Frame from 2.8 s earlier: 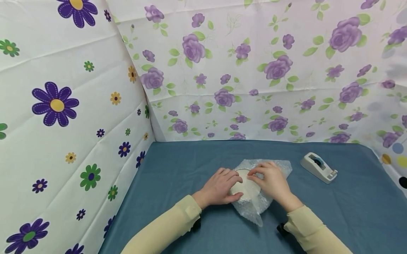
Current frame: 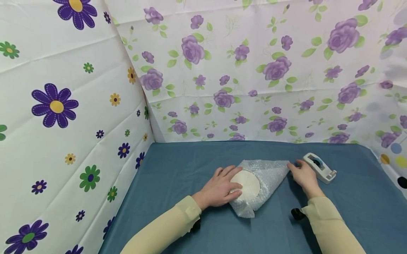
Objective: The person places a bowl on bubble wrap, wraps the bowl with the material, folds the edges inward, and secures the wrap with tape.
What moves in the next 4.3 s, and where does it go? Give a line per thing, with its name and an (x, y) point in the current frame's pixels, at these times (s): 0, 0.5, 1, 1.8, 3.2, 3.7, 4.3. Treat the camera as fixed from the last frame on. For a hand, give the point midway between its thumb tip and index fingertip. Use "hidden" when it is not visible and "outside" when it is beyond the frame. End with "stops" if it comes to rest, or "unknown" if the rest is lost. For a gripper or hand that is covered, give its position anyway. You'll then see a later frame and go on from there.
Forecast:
clear bubble wrap sheet: (258, 185) (258, 183) (255, 185) (249, 189) (246, 190) stops
right hand: (289, 160) (282, 156) (270, 159) (249, 173) (244, 186) stops

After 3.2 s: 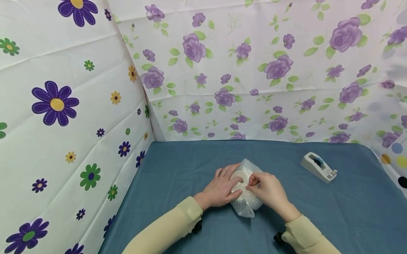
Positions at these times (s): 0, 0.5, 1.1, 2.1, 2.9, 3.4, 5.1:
left hand: (239, 185) (239, 187) (239, 188) (239, 198) stops
right hand: (244, 185) (245, 186) (246, 185) (245, 189) (263, 181) unknown

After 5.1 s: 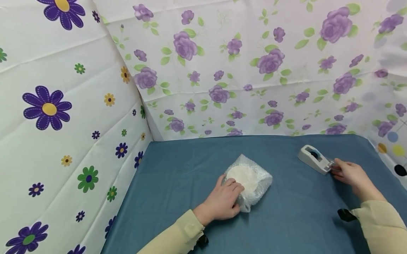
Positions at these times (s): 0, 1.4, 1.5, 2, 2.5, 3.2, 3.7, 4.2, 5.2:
piece of clear tape: hidden hidden hidden hidden (333, 167) (349, 173) (340, 176) (307, 158) (241, 175)
right hand: (333, 160) (329, 168) (328, 170) (331, 172) (332, 173) (347, 171) (335, 177) (303, 164) (239, 173)

